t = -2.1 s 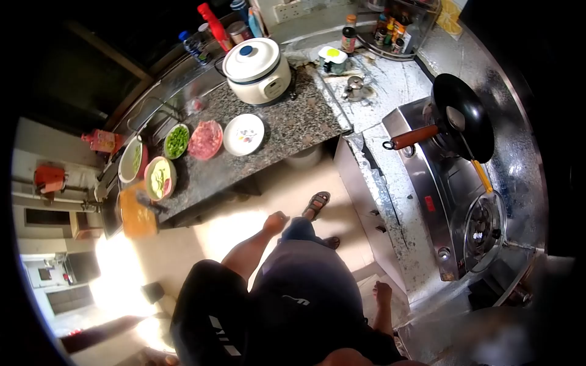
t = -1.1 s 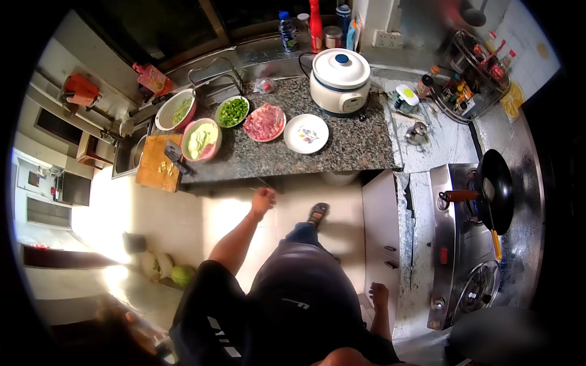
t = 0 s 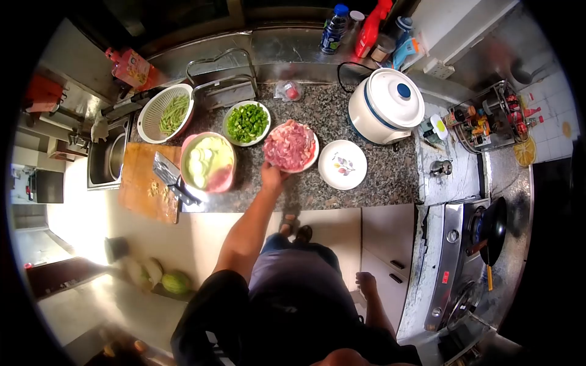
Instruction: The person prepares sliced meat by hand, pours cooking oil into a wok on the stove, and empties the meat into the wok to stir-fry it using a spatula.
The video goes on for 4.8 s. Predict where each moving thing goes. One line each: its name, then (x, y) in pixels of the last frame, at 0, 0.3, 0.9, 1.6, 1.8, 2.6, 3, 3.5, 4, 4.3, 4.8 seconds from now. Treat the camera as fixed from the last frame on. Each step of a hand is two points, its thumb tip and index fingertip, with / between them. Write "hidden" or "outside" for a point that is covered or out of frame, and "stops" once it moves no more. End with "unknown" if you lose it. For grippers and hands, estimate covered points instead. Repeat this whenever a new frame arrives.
white plate of sliced raw meat: (291, 146) (278, 156) (110, 225) (61, 194) (60, 179) (55, 159) stops
left hand: (280, 163)/(279, 156) (265, 181)/(262, 172) (128, 244)/(122, 233) (74, 203)/(72, 203) (71, 192)/(68, 191) (63, 172)/(61, 170) (64, 171)/(61, 170) (65, 172)/(62, 166) stops
right hand: (357, 273)/(357, 276) (351, 258)/(353, 257) (131, 231)/(135, 208) (65, 196)/(69, 176) (60, 187)/(68, 164) (56, 168)/(64, 148) (57, 169)/(65, 148) (57, 164)/(61, 145) stops

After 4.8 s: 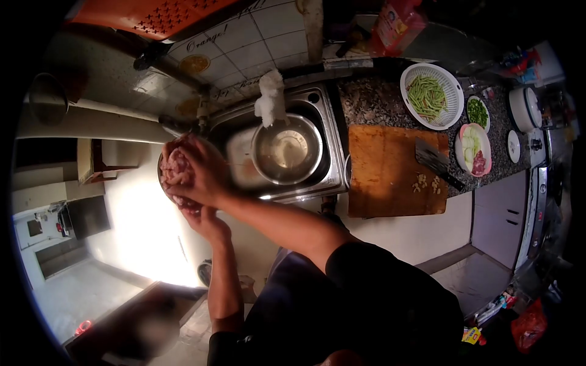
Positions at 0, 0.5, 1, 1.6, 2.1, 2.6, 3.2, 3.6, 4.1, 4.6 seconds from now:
white plate of sliced raw meat: (190, 171) (178, 185) (178, 186) (239, 183) (446, 215) (510, 190) (502, 150) (499, 144) stops
left hand: (208, 197)/(183, 188) (198, 210)/(179, 200) (195, 212)/(177, 199) (230, 222)/(221, 192) (435, 248)/(437, 216) (506, 207)/(508, 191) (503, 164)/(499, 149) (500, 158)/(496, 149) (501, 166)/(491, 155) (496, 164)/(492, 151)
right hand: (175, 189)/(184, 148) (167, 199)/(170, 164) (167, 199)/(172, 163) (294, 172)/(287, 164) (461, 268)/(456, 263) (478, 282)/(475, 281) (500, 247)/(496, 247) (516, 218)/(513, 218) (511, 165)/(513, 155) (504, 151)/(506, 145)

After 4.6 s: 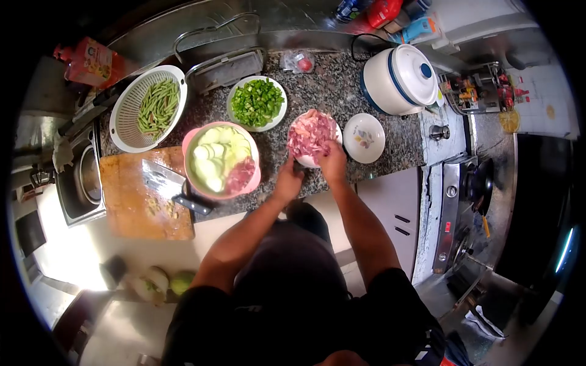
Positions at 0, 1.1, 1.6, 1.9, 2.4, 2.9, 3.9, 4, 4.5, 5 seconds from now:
handful of raw meat slices: (323, 147) (340, 147) (328, 153) (290, 165) (155, 119) (155, 107) stops
small handful of raw meat slices: hidden hidden hidden hidden hidden hidden hidden hidden (329, 153) (311, 169)
left hand: (299, 172)/(290, 152) (299, 173)/(291, 160) (308, 137)/(329, 134) (271, 141)/(288, 141) (137, 110)/(145, 110) (126, 97)/(132, 96) (273, 193)/(274, 188) (272, 192)/(273, 186) (292, 169)/(294, 166) (299, 154)/(313, 156)
right hand: (323, 149)/(328, 140) (341, 145)/(339, 141) (325, 163)/(326, 141) (284, 186)/(280, 161) (325, 164)/(324, 162) (337, 175)/(338, 173) (293, 153)/(302, 147) (294, 152)/(299, 148) (333, 154)/(333, 150) (321, 174)/(321, 168)

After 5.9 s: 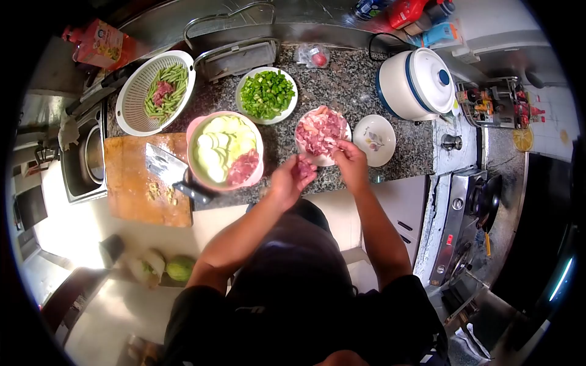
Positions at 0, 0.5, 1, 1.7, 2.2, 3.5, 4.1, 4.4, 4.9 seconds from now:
small handful of raw meat slices: (305, 169) (270, 149) (153, 97) hidden hidden hidden hidden hidden hidden
metal spatula with yellow handle: (487, 231) (487, 231) (487, 231) (487, 231) (487, 231) (509, 220) (516, 217) (510, 238) (511, 236)
left hand: (292, 156)/(305, 157) (262, 132)/(271, 134) (143, 77)/(149, 77) (309, 187)/(309, 189) (412, 224)/(410, 227) (484, 228)/(478, 227) (484, 224)/(479, 222) (479, 218)/(475, 217) (479, 216)/(475, 216)
right hand: (333, 150)/(335, 143) (349, 172)/(350, 168) (348, 199)/(350, 197) (378, 227)/(380, 229) (416, 275)/(416, 278) (514, 230)/(511, 230) (520, 229)/(518, 227) (522, 239)/(518, 240) (524, 236)/(520, 237)

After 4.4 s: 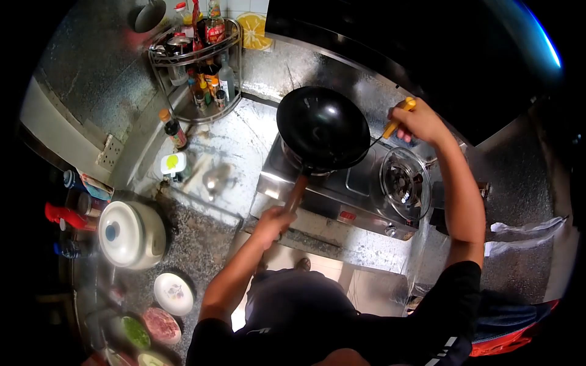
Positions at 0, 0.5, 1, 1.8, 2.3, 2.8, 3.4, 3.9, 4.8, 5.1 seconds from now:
metal spatula with yellow handle: (376, 141) (371, 138) (366, 133) (364, 125) (367, 135) (346, 96) (343, 93) (366, 149) (402, 171) (432, 166)
left hand: (294, 215)/(290, 219) (290, 214)/(287, 219) (289, 213)/(287, 218) (290, 215)/(289, 216) (288, 215)/(287, 219) (243, 219)/(247, 219) (209, 211)/(210, 211) (212, 198)/(211, 199) (203, 201)/(206, 207) (199, 188)/(201, 197)
right hand: (392, 108)/(393, 116) (387, 104)/(385, 112) (379, 101)/(382, 112) (368, 96)/(370, 107) (380, 97)/(382, 109) (372, 92)/(366, 95) (370, 93)/(363, 93) (389, 189)/(383, 172) (430, 214)/(428, 204) (458, 224)/(457, 216)

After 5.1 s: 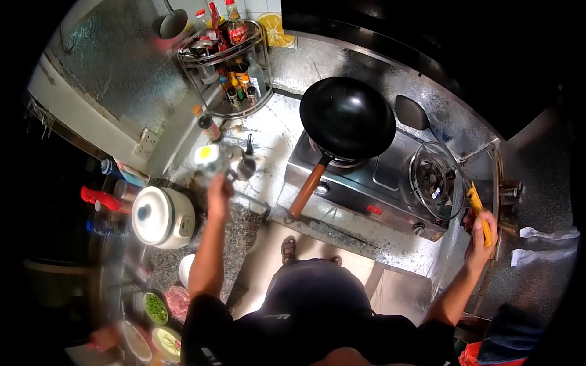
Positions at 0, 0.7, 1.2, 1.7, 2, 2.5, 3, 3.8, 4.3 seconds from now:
metal spatula with yellow handle: (451, 156) (459, 203) (463, 222) (467, 240) (465, 234) (464, 225) (466, 238) (462, 226) (467, 237)
small steel oil pot with spout: (240, 165) (287, 133) (337, 121) (353, 100) (330, 96) (334, 117) (342, 95) (331, 119) (351, 119)
left hand: (222, 174)/(223, 183) (259, 120)/(251, 137) (333, 100)/(322, 113) (357, 83)/(345, 94) (332, 75)/(320, 88) (338, 98)/(325, 108) (349, 76)/(333, 87) (335, 96)/(320, 110) (361, 99)/(344, 109)
right hand: (478, 222)/(478, 213) (467, 263)/(469, 257) (465, 282)/(467, 275) (461, 299)/(464, 293) (462, 297)/(465, 290) (464, 290)/(468, 282) (461, 302)/(466, 295) (464, 292)/(468, 283) (463, 301)/(467, 293)

